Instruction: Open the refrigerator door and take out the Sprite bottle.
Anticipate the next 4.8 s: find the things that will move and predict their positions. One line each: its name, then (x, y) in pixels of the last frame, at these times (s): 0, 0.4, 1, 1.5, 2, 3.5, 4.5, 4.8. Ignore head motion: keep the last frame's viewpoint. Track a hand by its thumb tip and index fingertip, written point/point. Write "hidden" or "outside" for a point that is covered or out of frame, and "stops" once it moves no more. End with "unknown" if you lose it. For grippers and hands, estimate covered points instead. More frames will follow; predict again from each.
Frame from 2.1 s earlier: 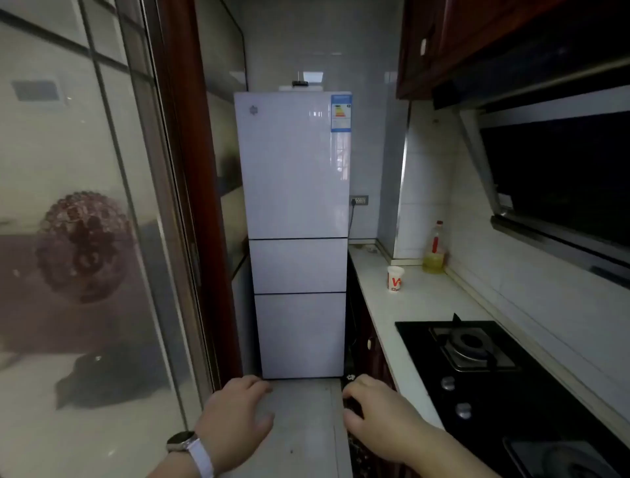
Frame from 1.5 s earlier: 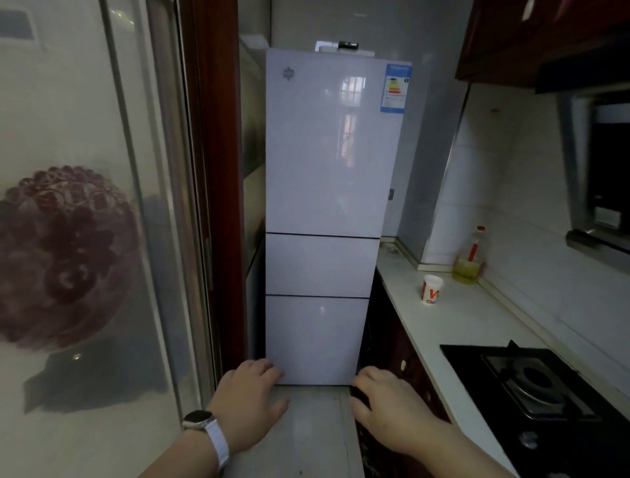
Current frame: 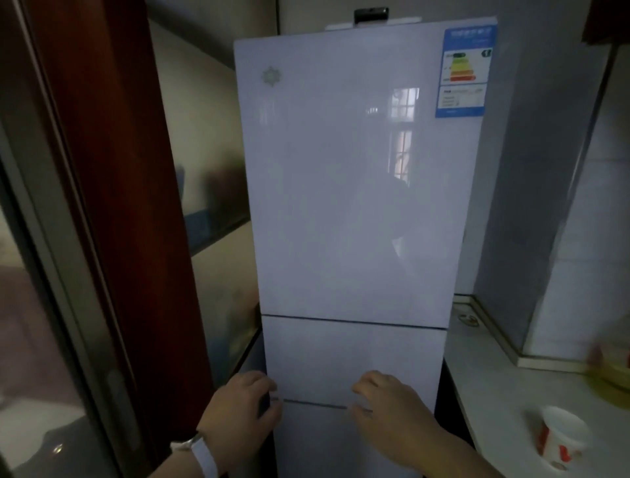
white upper refrigerator door: (356, 187) (356, 187) (356, 187) (349, 174) (345, 181) (367, 193) (466, 224) (497, 215)
left hand: (284, 396)/(284, 380) (275, 307)/(274, 303) (263, 237)/(246, 236) (270, 233)/(259, 231) (268, 232)/(258, 233) (259, 294)/(268, 308) (398, 377)/(398, 342) (468, 411)/(471, 366)
right hand: (349, 400)/(349, 386) (317, 319)/(320, 309) (301, 272)/(303, 255) (305, 266)/(298, 244) (308, 268)/(297, 244) (326, 355)/(317, 304) outside/(461, 421) outside/(556, 461)

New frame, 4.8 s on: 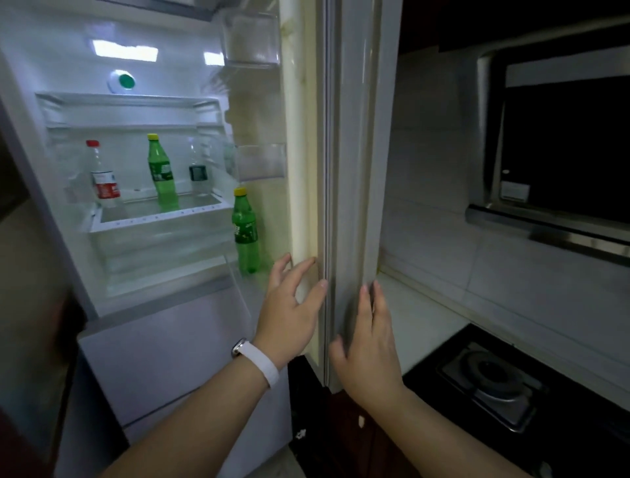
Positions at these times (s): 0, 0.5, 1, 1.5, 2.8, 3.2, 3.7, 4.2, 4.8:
white upper refrigerator door: (300, 163) (335, 145) (352, 143) (352, 142) (330, 155) stops
green Sprite bottle: (246, 234) (246, 234) (246, 234) (246, 234) (246, 234) (246, 234) (269, 224) (273, 225) (267, 213)
yellow bottle cap: (240, 192) (240, 192) (240, 192) (240, 192) (240, 192) (240, 192) (266, 189) (266, 190) (253, 179)
left hand: (325, 281)/(317, 257) (376, 267)/(356, 233) (407, 254)/(392, 223) (418, 251)/(401, 217) (272, 239)/(267, 224) (263, 231)/(260, 220) (277, 224)/(269, 217) (277, 223)/(268, 219) (268, 211)/(259, 198)
right hand: (336, 338)/(364, 283) (387, 299)/(421, 261) (415, 278)/(435, 244) (421, 270)/(441, 237) (315, 249)/(318, 244) (289, 249)/(296, 254) (278, 252)/(283, 256) (273, 252)/(275, 253) (271, 243)/(278, 238)

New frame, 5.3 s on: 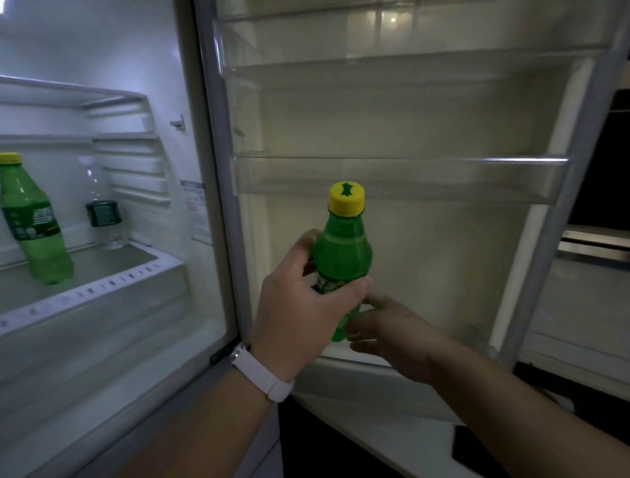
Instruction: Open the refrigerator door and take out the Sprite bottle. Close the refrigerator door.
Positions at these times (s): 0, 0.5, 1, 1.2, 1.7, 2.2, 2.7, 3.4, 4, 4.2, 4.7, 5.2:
white upper refrigerator door: (394, 182) (394, 182) (394, 182) (394, 182) (394, 182) (401, 177) (431, 185) (399, 247) (227, 274) (150, 257) (78, 251) (35, 255)
green Sprite bottle: (342, 268) (464, 261) (586, 298) (614, 326) (614, 371) (603, 397) outside outside hidden hidden hidden outside
yellow bottle cap: (346, 198) (532, 172) outside outside outside outside outside outside hidden hidden hidden outside
left hand: (367, 279)/(344, 245) (527, 279)/(500, 233) outside outside outside outside/(624, 353) outside outside unknown
right hand: (343, 333)/(335, 308) (470, 341)/(437, 314) (613, 377)/(567, 360) outside/(606, 387) (601, 391)/(566, 373) (544, 312)/(529, 274) (578, 370)/(564, 308) outside/(625, 418) outside outside outside outside

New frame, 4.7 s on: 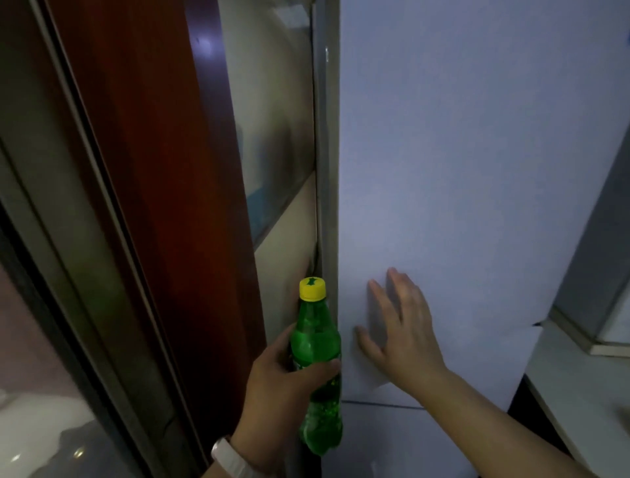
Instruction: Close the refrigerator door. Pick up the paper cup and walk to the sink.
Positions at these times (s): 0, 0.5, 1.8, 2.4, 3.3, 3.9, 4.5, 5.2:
white upper refrigerator door: (468, 172) (432, 178) (449, 164) (449, 164) (449, 164) hidden hidden hidden
green Sprite bottle: (318, 367) (344, 334) (367, 349) (518, 346) outside outside outside outside
yellow bottle cap: (312, 289) (333, 275) (363, 276) (517, 274) outside outside outside outside
left hand: (339, 370)/(328, 331) (361, 332)/(345, 305) (388, 343)/(375, 316) (534, 345)/(525, 319) outside outside outside outside
right hand: (361, 324)/(376, 277) (375, 300)/(360, 265) (406, 343)/(407, 310) (508, 397)/(496, 388) outside outside outside outside

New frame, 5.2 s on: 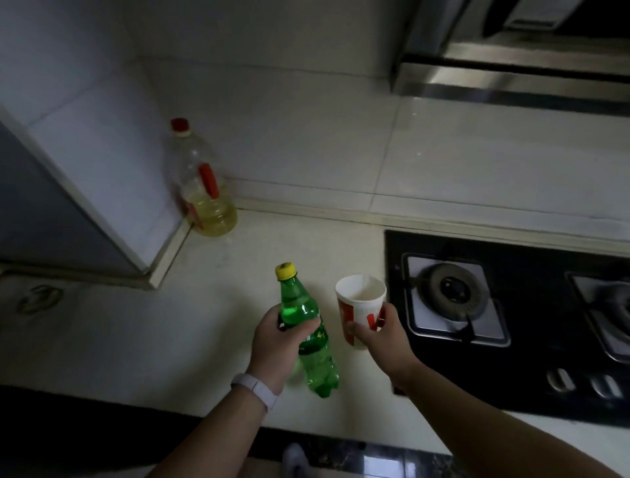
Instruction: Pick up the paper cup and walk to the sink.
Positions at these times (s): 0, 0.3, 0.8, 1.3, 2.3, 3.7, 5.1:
green Sprite bottle: (308, 334) (403, 343) outside outside outside outside outside
yellow bottle cap: (285, 271) (389, 268) outside outside outside outside outside
red and white paper cup: (360, 309) (461, 327) outside outside outside outside outside
left hand: (318, 322)/(309, 311) (417, 332)/(406, 316) outside outside outside outside outside
right hand: (349, 326)/(369, 305) (450, 341)/(469, 322) outside outside outside outside outside

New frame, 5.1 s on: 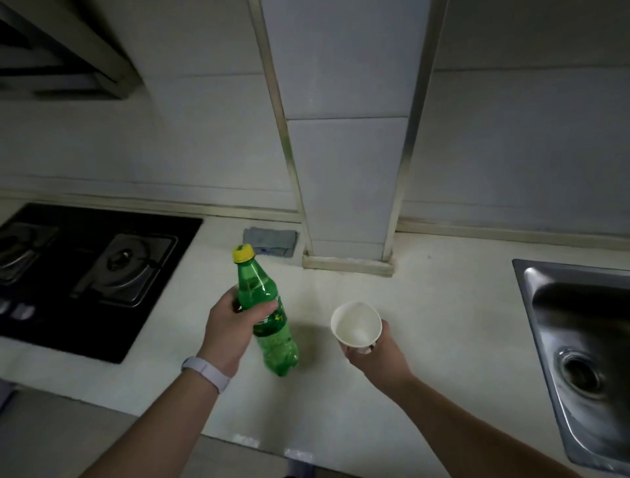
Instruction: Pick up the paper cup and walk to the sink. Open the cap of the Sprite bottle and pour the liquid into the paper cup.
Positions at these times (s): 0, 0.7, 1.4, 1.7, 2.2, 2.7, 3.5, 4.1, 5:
green Sprite bottle: (266, 315) (280, 310) (259, 312) (239, 316) (248, 320) (252, 311) (268, 316) (261, 318) (271, 329)
yellow bottle cap: (243, 253) (263, 245) (274, 266) (266, 258) (247, 275) (248, 273) (289, 271) (277, 278) (326, 269)
left hand: (275, 306)/(267, 289) (290, 301)/(282, 284) (278, 323)/(276, 269) (262, 320)/(263, 271) (260, 334)/(276, 282) (266, 325)/(278, 272) (292, 335)/(297, 283) (283, 337)/(283, 288) (289, 345)/(303, 300)
right hand: (343, 353)/(365, 325) (385, 355)/(395, 336) (267, 248)/(280, 254) (239, 257)/(270, 265) (238, 283)/(237, 275) (241, 281)/(239, 272) (258, 277)/(276, 255) (270, 286)/(271, 258) (315, 276)/(318, 263)

